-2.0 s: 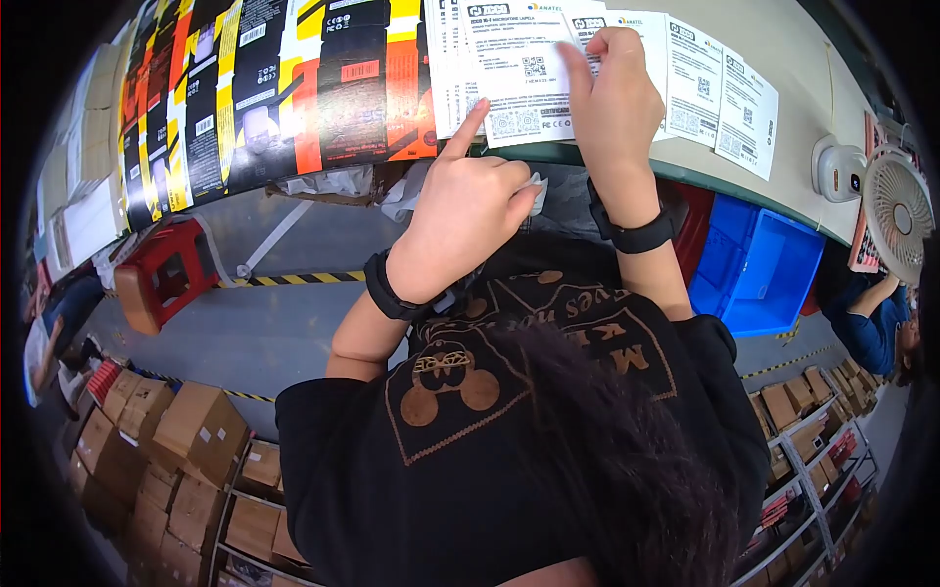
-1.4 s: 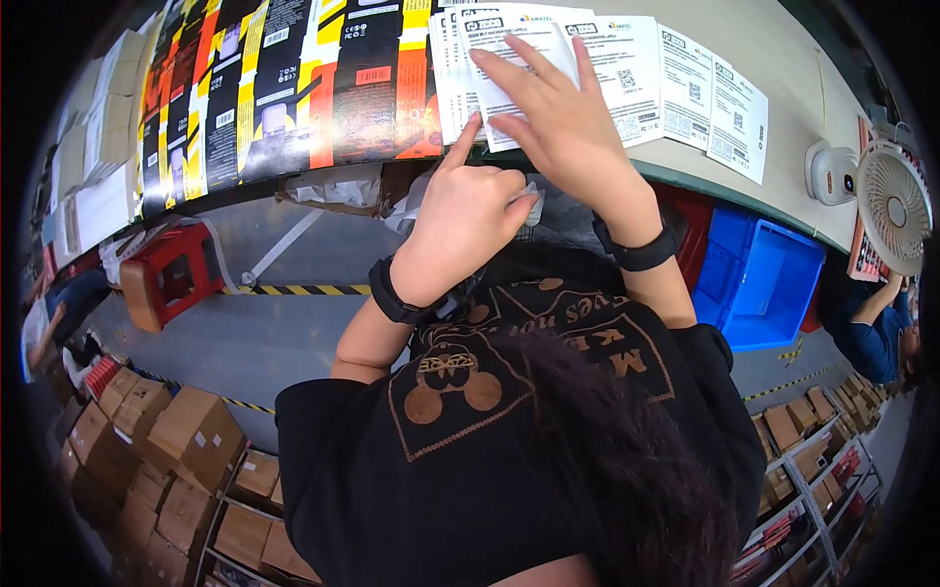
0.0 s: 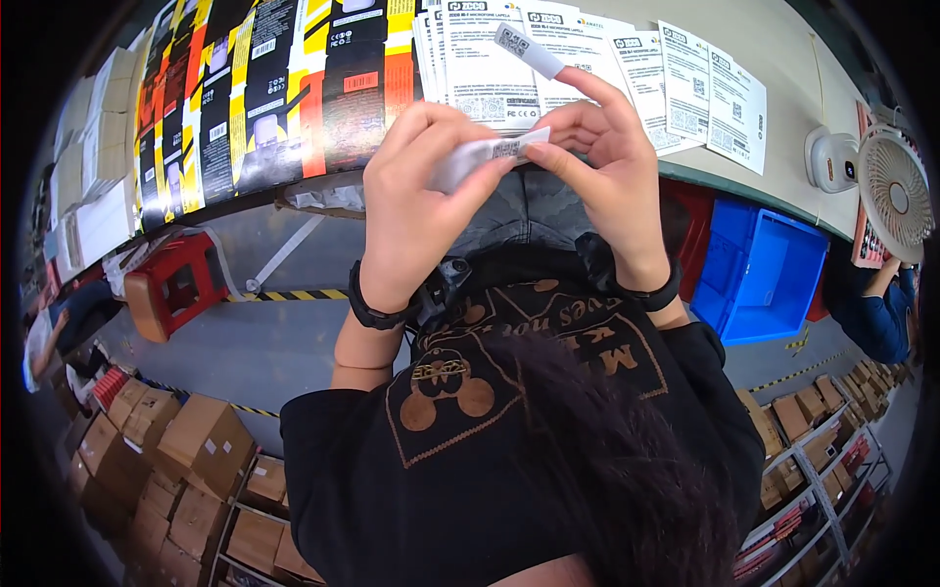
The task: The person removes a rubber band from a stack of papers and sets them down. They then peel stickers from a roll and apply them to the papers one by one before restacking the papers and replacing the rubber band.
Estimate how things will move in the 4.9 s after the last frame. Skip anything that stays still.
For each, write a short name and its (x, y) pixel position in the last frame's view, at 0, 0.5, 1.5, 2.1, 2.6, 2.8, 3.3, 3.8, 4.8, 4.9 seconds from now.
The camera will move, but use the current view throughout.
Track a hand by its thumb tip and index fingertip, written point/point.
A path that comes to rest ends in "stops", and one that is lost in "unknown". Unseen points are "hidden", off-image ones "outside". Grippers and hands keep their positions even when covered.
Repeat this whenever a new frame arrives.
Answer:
strip of QR code stickers: (492, 154) (501, 173) (513, 194) (512, 191) (507, 200) stops
white printed paper: (489, 66) (489, 66) (489, 66) (489, 66) (489, 66) (507, 71) (557, 28) stops
QR code sticker: (526, 50) (654, 5) hidden hidden hidden hidden (512, 64) (499, 74) (509, 64) (507, 66)
QR code sticker: (510, 147) (572, 84) (509, 65) (508, 65) (507, 65) hidden hidden hidden hidden hidden
left hand: (502, 161)/(483, 150) (515, 175)/(500, 170) (521, 196)/(502, 195) (521, 193)/(502, 194) (516, 197)/(494, 198) stops
right hand: (529, 154)/(548, 72) (591, 86)/(638, 18) (535, 64)/(579, 12) (516, 69)/(561, 15) (509, 60)/(539, 0) (492, 108)/(477, 40) (535, 65)/(544, 52) (516, 69)/(529, 67) (535, 61)/(543, 57) (531, 62)/(539, 59)

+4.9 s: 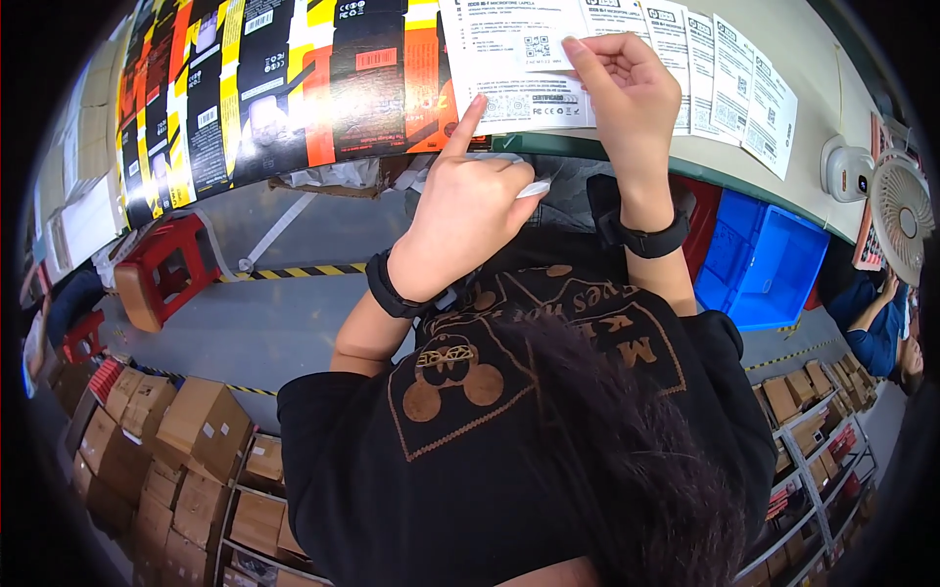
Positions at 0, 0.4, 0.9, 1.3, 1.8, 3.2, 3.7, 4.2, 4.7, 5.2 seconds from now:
strip of QR code stickers: (533, 189) (533, 190) (531, 189) (522, 192) (534, 184) (545, 142) (547, 137) (551, 132) (556, 149) (551, 162)
white printed paper: (524, 63) (524, 63) (524, 63) (523, 63) (533, 57) (667, 57) hidden hidden hidden hidden
QR code sticker: hidden hidden hidden hidden hidden (557, 126) (647, 5) (620, 15) outside outside
QR code sticker: hidden hidden hidden hidden hidden hidden (578, 132) (563, 119) (590, 55) (572, 57)
left hand: (537, 192)/(522, 189) (537, 190)/(517, 191) (533, 191)/(517, 188) (531, 195)/(512, 195) (534, 192)/(514, 193) (560, 124)/(542, 83) (553, 156)/(536, 141) (566, 137)/(552, 113) (569, 152)/(554, 145) (566, 170)/(554, 160)
right hand: (569, 48)/(575, 44) (559, 50)/(570, 49) (538, 51)/(588, 48) (507, 100)/(498, 40) (529, 121)/(511, 49) (583, 140)/(578, 118) (642, 92)/(665, 38) (591, 116)/(630, 39) (626, 51)/(668, 11) (597, 52)/(635, 5)

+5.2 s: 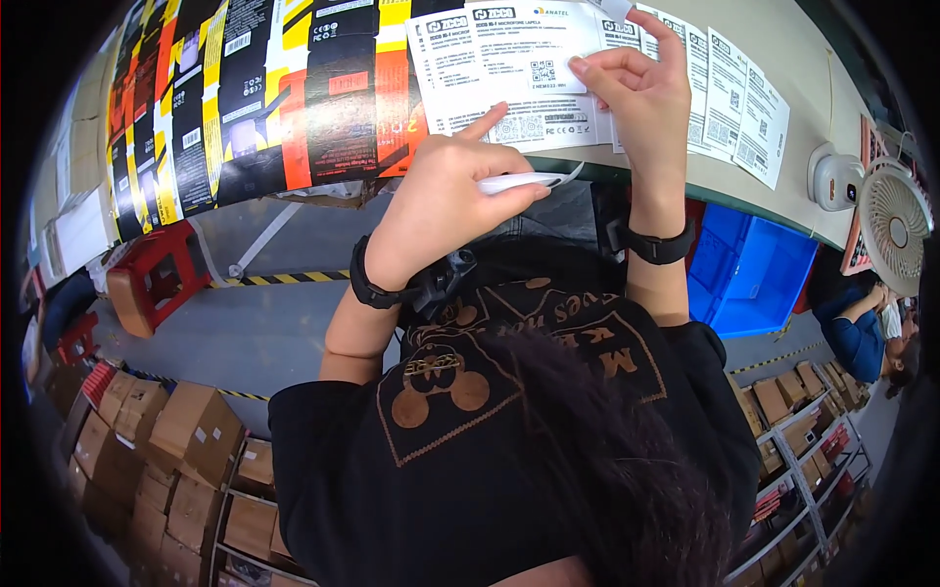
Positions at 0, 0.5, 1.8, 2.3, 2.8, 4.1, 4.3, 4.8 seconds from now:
strip of QR code stickers: (521, 182) (518, 187) (503, 204) (500, 208) (489, 213) (475, 157) (478, 162) (501, 196)
white printed paper: (536, 76) (536, 81) (598, 30) (598, 30) hidden hidden hidden hidden
white printed paper: hidden hidden (495, 81) (495, 81) (495, 82) (584, 63) stops
QR code sticker: (614, 7) hidden (507, 75) (501, 75) hidden hidden hidden hidden
QR code sticker: hidden hidden hidden hidden hidden (554, 28) (509, 37) hidden
QR code sticker: hidden hidden hidden hidden hidden (489, 128) (477, 138) (527, 63)
left hand: (536, 190)/(526, 179) (530, 193)/(521, 186) (520, 207)/(504, 204) (517, 211)/(501, 208) (502, 213)/(484, 211) (483, 164)/(470, 134) (485, 148)/(468, 112) (503, 172)/(480, 172)
right hand: (572, 67)/(613, 16) (562, 70)/(600, 10) (532, 66)/(540, 61) (485, 82)/(555, 69) (489, 89)/(476, 38) (535, 133)/(565, 39) (519, 138)/(548, 52) (566, 71)/(611, 11)

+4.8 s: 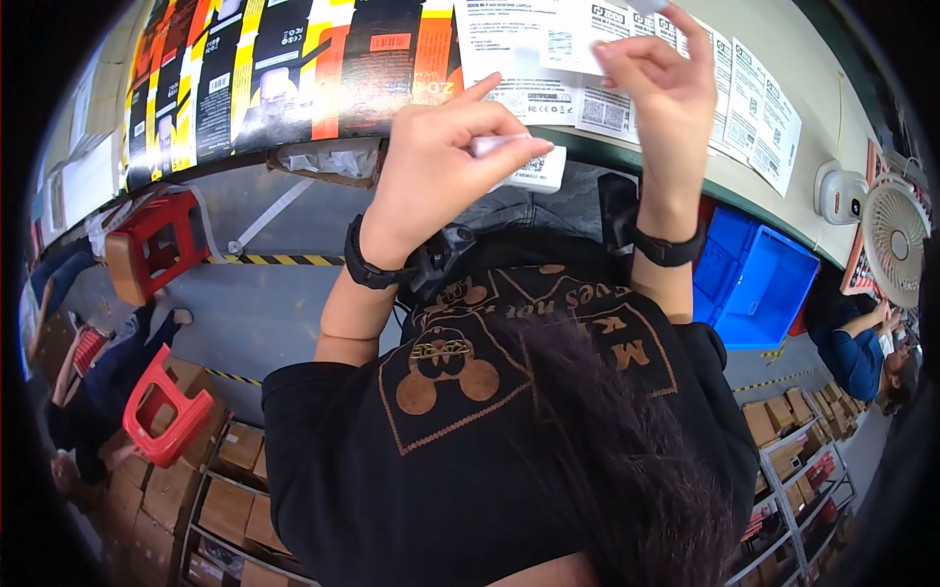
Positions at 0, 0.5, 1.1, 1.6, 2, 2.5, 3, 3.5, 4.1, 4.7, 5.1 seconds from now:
strip of QR code stickers: (532, 164) (529, 178) (512, 194) (512, 200) (512, 202) (512, 205) (510, 204) (512, 212) (527, 164) (491, 132) (379, 157)
white printed paper: (526, 59) (526, 59) (523, 65) (553, 64) (611, 84) hidden hidden hidden hidden hidden hidden
white printed paper: hidden hidden hidden hidden (533, 64) (533, 64) (533, 64) (537, 59) (603, 70) stops
QR code sticker: hidden hidden hidden hidden (597, 45) (543, 57) (534, 57) hidden hidden hidden hidden
QR code sticker: (566, 47) (534, 53) (531, 56) hidden hidden hidden hidden hidden hidden hidden hidden
QR code sticker: hidden hidden hidden hidden hidden hidden hidden hidden (528, 170) (508, 108) outside
left hand: (537, 140)/(514, 140) (544, 157)/(519, 160) (524, 175)/(499, 176) (529, 176)/(506, 175) (524, 179)/(502, 180) (521, 182)/(502, 186) (521, 179)/(499, 181) (521, 187)/(498, 186) (523, 165)/(504, 162) (508, 159)/(478, 130) (407, 162)/(381, 146)
right hand: (602, 57)/(646, 11) (581, 63)/(630, 0) (536, 49)/outside (532, 100)/(526, 32) (614, 68)/(628, 42) (560, 54)/(568, 54) (555, 51)/(597, 44) (533, 104)/(518, 50) (591, 139)/(570, 95) (562, 103)/(563, 91) (649, 47)/(648, 20)

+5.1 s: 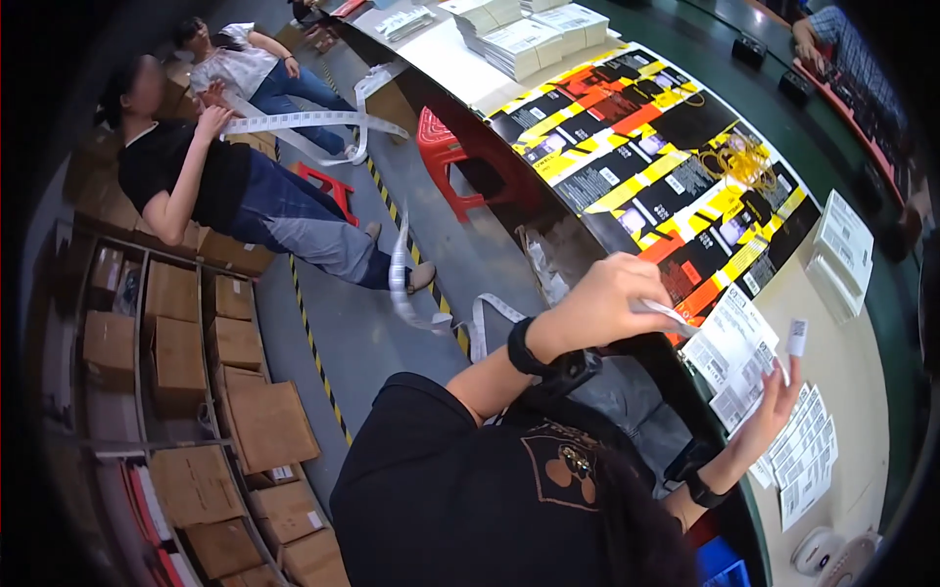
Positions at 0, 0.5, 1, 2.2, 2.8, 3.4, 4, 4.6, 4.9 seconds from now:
strip of QR code stickers: (661, 311) (614, 248) (657, 321) (677, 404) (684, 405) (723, 366) (743, 401) (789, 314) (761, 262)
stack of white printed papers: (727, 338) (727, 338) (727, 338) (727, 338) (727, 338) (779, 415) (824, 402) (895, 312) (880, 238)
QR code sticker: (797, 336) (750, 343) (747, 349) (728, 340) (729, 338) hidden hidden hidden hidden
left hand: (667, 326)/(667, 309) (614, 247)/(607, 232) (653, 307)/(652, 300) (680, 404)/(669, 392) (684, 399)/(677, 392) (747, 343)/(753, 346) (763, 394)/(767, 388) (846, 247)/(846, 237) (822, 167)/(828, 179)
right hand: (781, 375)/(792, 361) (756, 361)/(758, 358) (757, 361)/(757, 367) (738, 349)/(738, 355) (750, 353)/(764, 358) (781, 469)/(814, 465) (791, 423)/(843, 400) (892, 279)/(899, 282) (882, 214)/(882, 224)

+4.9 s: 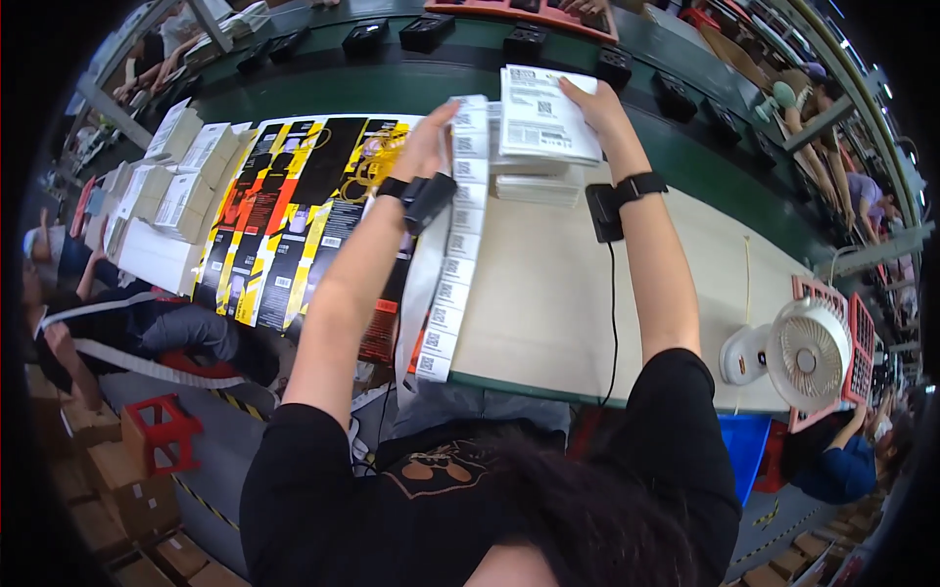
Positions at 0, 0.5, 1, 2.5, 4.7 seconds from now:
strip of QR code stickers: (458, 235) (462, 259) (249, 311) (259, 299) hidden
stack of white printed papers: (548, 117) (546, 144) (519, 143) stops
rubber-banded stack of papers: hidden hidden (183, 175) (217, 124) (468, 343)
left hand: (462, 102)/(478, 104) (446, 149)/(456, 135) (213, 283)/(217, 269) (238, 274)/(241, 270) (415, 388)/(421, 380)
right hand: (560, 81)/(571, 87) (578, 107)/(594, 93) outside (237, 106)/(249, 104) (464, 346)/(445, 329)

